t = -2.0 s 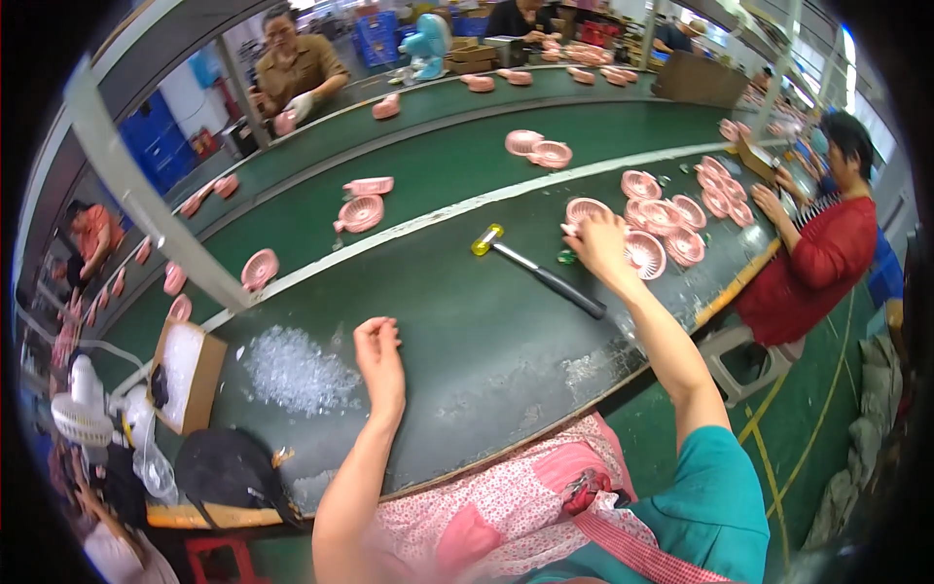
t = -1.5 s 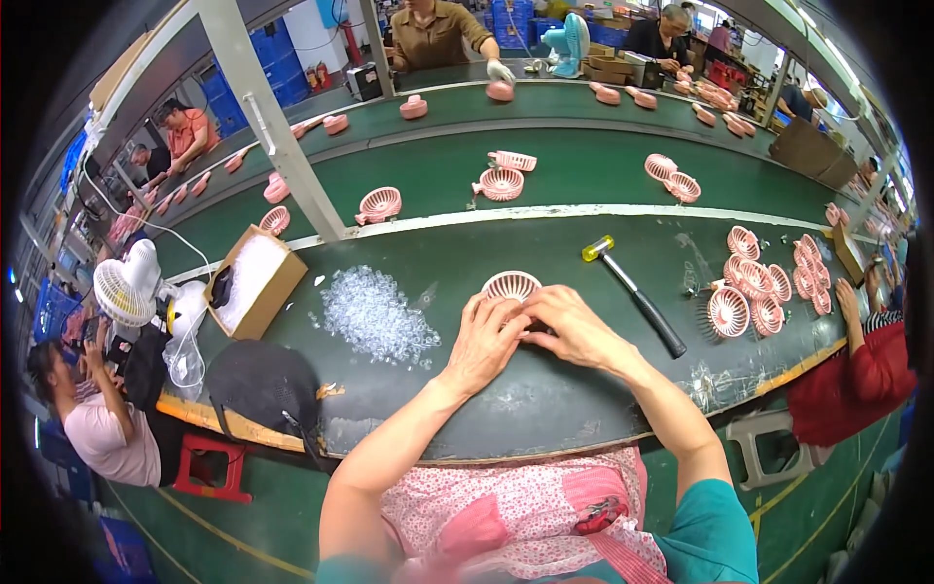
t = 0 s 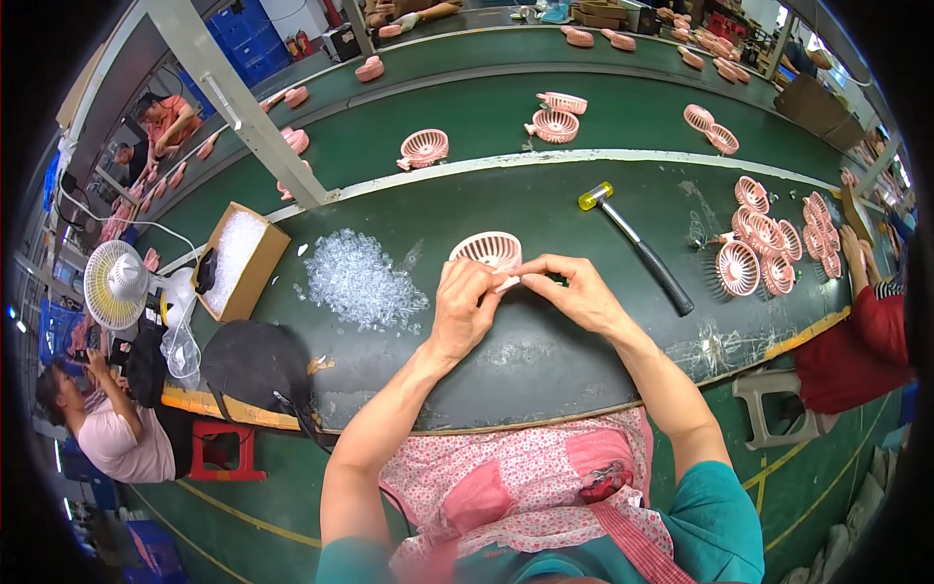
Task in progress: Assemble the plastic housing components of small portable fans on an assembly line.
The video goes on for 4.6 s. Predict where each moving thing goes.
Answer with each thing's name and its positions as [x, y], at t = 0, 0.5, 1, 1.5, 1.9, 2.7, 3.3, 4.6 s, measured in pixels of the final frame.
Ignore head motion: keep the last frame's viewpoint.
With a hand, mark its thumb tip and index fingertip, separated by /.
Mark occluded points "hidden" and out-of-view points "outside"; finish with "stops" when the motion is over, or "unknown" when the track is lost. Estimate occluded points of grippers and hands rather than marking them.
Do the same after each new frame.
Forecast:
yellow-headed mallet: [636, 245] [636, 245] [636, 245] [614, 217] [591, 247] [632, 276] stops
pink fan housing: [487, 258] [507, 295] [521, 278] [521, 281] [519, 286] [510, 293] [509, 306] [553, 140]
left hand: [501, 286]/[499, 279] [518, 287]/[512, 266] [529, 308]/[522, 276] [530, 311]/[525, 280] [474, 266]/[470, 251] [445, 251]/[443, 244] [487, 268]/[492, 253] [488, 252]/[484, 236]
right hand: [524, 282]/[513, 272] [534, 271]/[537, 271] [579, 259]/[576, 235] [624, 247]/[619, 223] [599, 246]/[595, 229] [530, 258]/[529, 249] [519, 267]/[518, 257] [527, 154]/[530, 129]

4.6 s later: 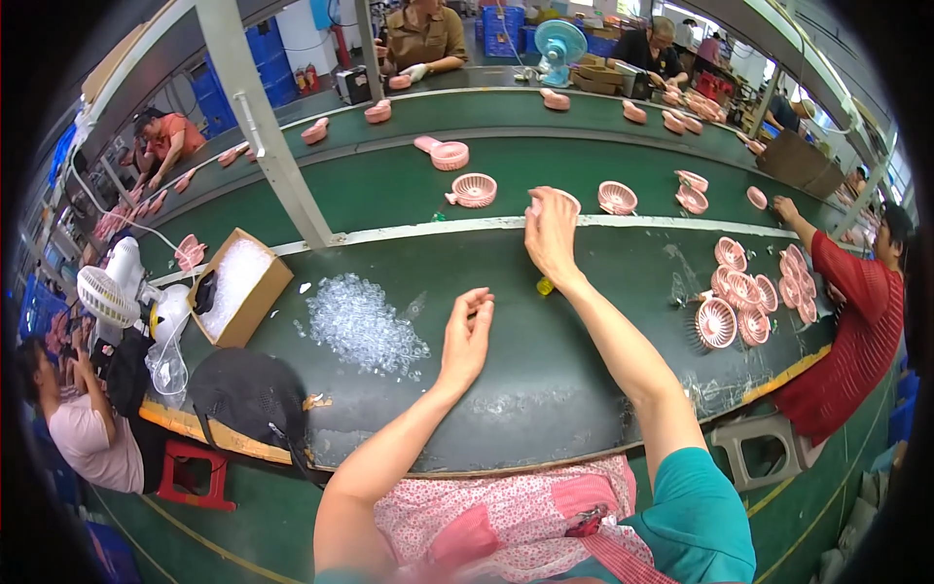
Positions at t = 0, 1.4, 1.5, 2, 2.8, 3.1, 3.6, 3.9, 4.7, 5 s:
yellow-headed mallet: [547, 288] [547, 288] [547, 288] [547, 288] [547, 288] [547, 288] [606, 307] [573, 321] [620, 305] [620, 305]
pink fan housing: [559, 206] [589, 212] stops
pink fan housing: [473, 190] [482, 308] [478, 305] [480, 311] [519, 340] [521, 342] [523, 340] [523, 347] [518, 349] [510, 347]
left hand: [488, 306]/[485, 290] [513, 337]/[519, 321] [507, 336]/[514, 317] [507, 332]/[507, 321] [517, 331]/[510, 314] [525, 360]/[522, 336] [520, 364]/[521, 337] [528, 362]/[527, 338] [390, 303]/[389, 298] [454, 301]/[456, 294]
right hand: [528, 216]/[533, 192] [532, 323]/[523, 300] [520, 339]/[516, 315] [525, 332]/[526, 328] [540, 315]/[538, 313] [551, 323]/[545, 315] [605, 313]/[603, 294] [577, 324]/[575, 307] [539, 318]/[538, 312] [528, 311]/[523, 302]

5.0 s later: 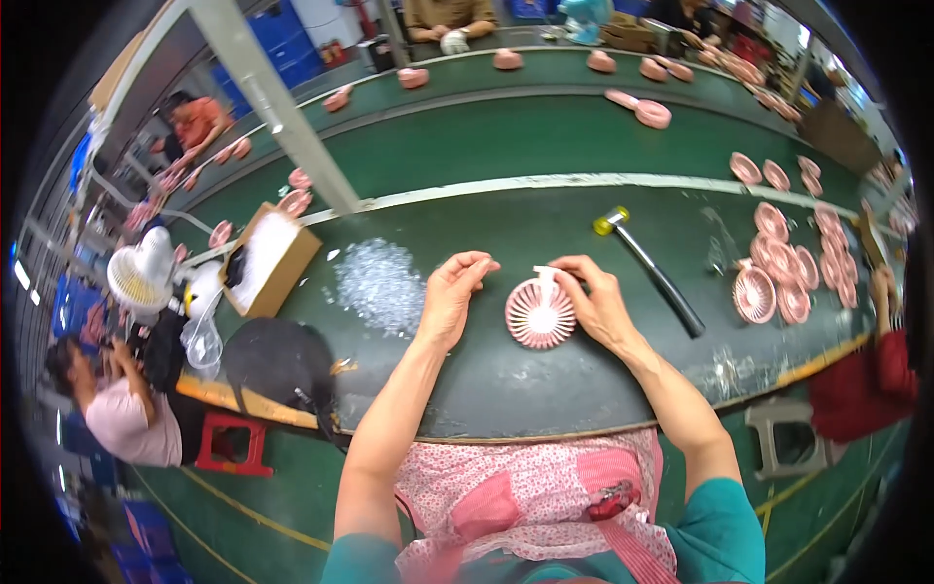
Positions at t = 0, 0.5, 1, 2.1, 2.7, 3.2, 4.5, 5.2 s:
pink fan housing: [540, 312] [541, 321] [543, 320] [545, 329] [540, 313] [544, 314] [698, 156] [698, 156]
pink fan housing: [295, 203] [295, 203] [295, 203] [295, 203] [295, 203] [295, 203] [295, 203] [481, 216]
left hand: [484, 264]/[486, 256] [511, 277]/[516, 268] [521, 285]/[523, 276] [515, 296]/[523, 287] [514, 278]/[519, 272] [511, 276]/[519, 274] [435, 272]/[433, 269] [515, 283]/[488, 229]
right hand: [560, 276]/[555, 266] [546, 284]/[543, 274] [551, 284]/[549, 276] [548, 291]/[549, 281] [546, 287]/[550, 275] [550, 285]/[555, 280] [514, 187]/[514, 159] [502, 241]/[502, 234]

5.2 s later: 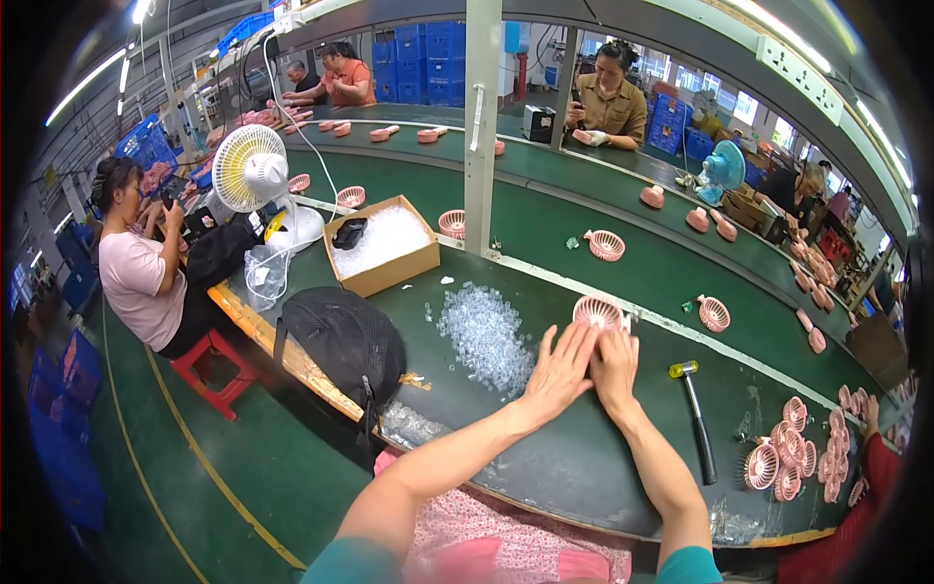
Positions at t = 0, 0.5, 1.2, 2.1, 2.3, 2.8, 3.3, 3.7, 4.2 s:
yellow-headed mallet: [698, 419] [698, 419] [698, 419] [698, 419] [698, 419] [698, 419] [696, 408] [683, 399] [689, 415]
pink fan housing: [598, 317] [626, 370] [647, 364] [679, 377] [672, 387] [658, 396] [670, 402] [647, 401] [623, 407]
left hand: [587, 382]/[594, 329] [600, 408]/[620, 384] [603, 393]/[602, 386] [610, 403]/[610, 396] [617, 406]/[616, 400] [609, 429]/[620, 403] [605, 429]/[617, 408] [603, 403]/[608, 386] [525, 334]/[525, 330]
right hand: [592, 343]/[596, 338] [629, 404]/[629, 368] [620, 398]/[622, 395] [626, 404]/[619, 400] [628, 409]/[632, 402] [642, 401]/[643, 391] [697, 414]/[698, 401] [681, 405]/[682, 398] [631, 391]/[630, 384]

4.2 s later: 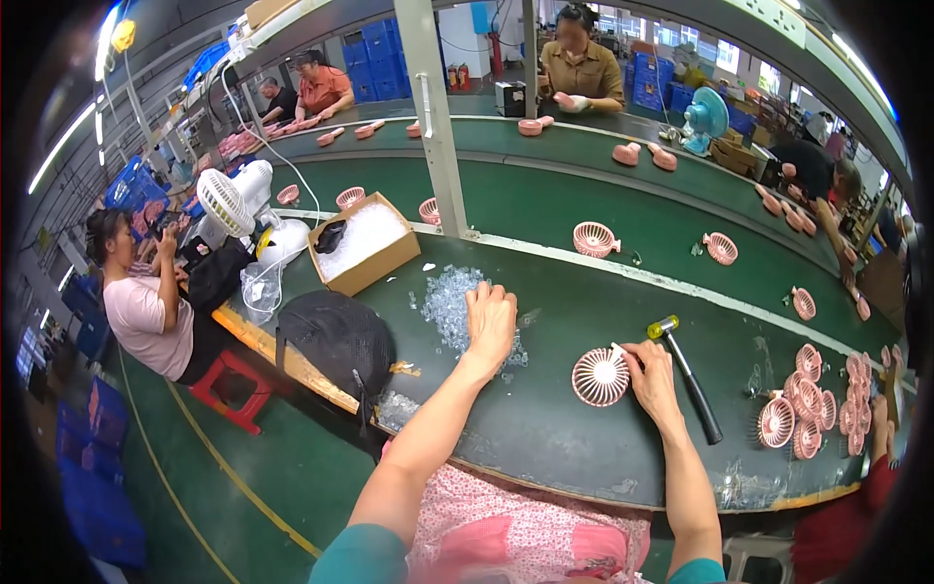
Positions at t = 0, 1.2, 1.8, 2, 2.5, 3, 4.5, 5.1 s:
pink fan housing: [600, 375] [603, 377] [605, 392] [609, 379] [626, 383] [644, 251] [688, 252] [688, 252]
pink fan housing: [432, 210] [432, 210] [432, 210] [432, 210] [432, 210] [432, 210] [585, 323] [572, 329]
left hand: [511, 310]/[511, 306] [586, 347]/[590, 338] [596, 356]/[600, 353] [579, 345]/[585, 342] [588, 345]/[591, 343] [579, 328]/[580, 316] [597, 373]/[596, 362] [592, 363]/[597, 353]
right hand: [627, 356]/[625, 349] [610, 358]/[610, 348] [613, 363]/[610, 358] [606, 358]/[609, 351] [608, 355]/[610, 352] [609, 263]/[613, 248] [606, 375]/[614, 351] [607, 368]/[613, 367]

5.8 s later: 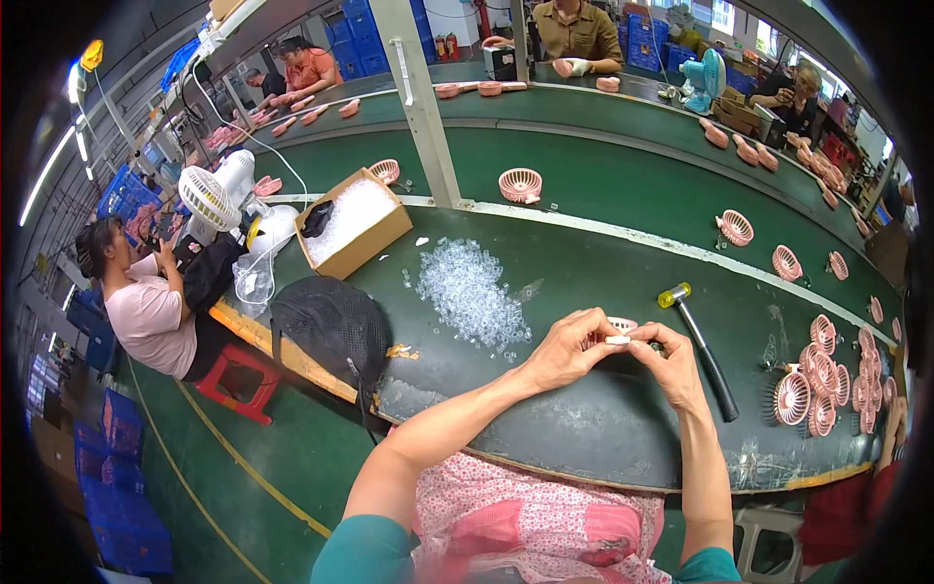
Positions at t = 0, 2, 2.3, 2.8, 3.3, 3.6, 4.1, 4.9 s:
yellow-headed mallet: [702, 349] [686, 335] [680, 337] [656, 332] [653, 329] [668, 351] [695, 339] [720, 357]
pink fan housing: [613, 334] [628, 349] [627, 348] [628, 348] [629, 348] [629, 348] [616, 349] [608, 351]
left hand: [617, 346]/[612, 338] [609, 381]/[620, 348] [598, 376]/[615, 345] unknown
right hand: [630, 344]/[625, 341] [687, 344]/[685, 325] [663, 343]/[672, 332] [646, 335]/[651, 336] [644, 331]/[650, 333] [664, 352]/[665, 335] [693, 351]/[696, 327] [636, 325]/[637, 317]

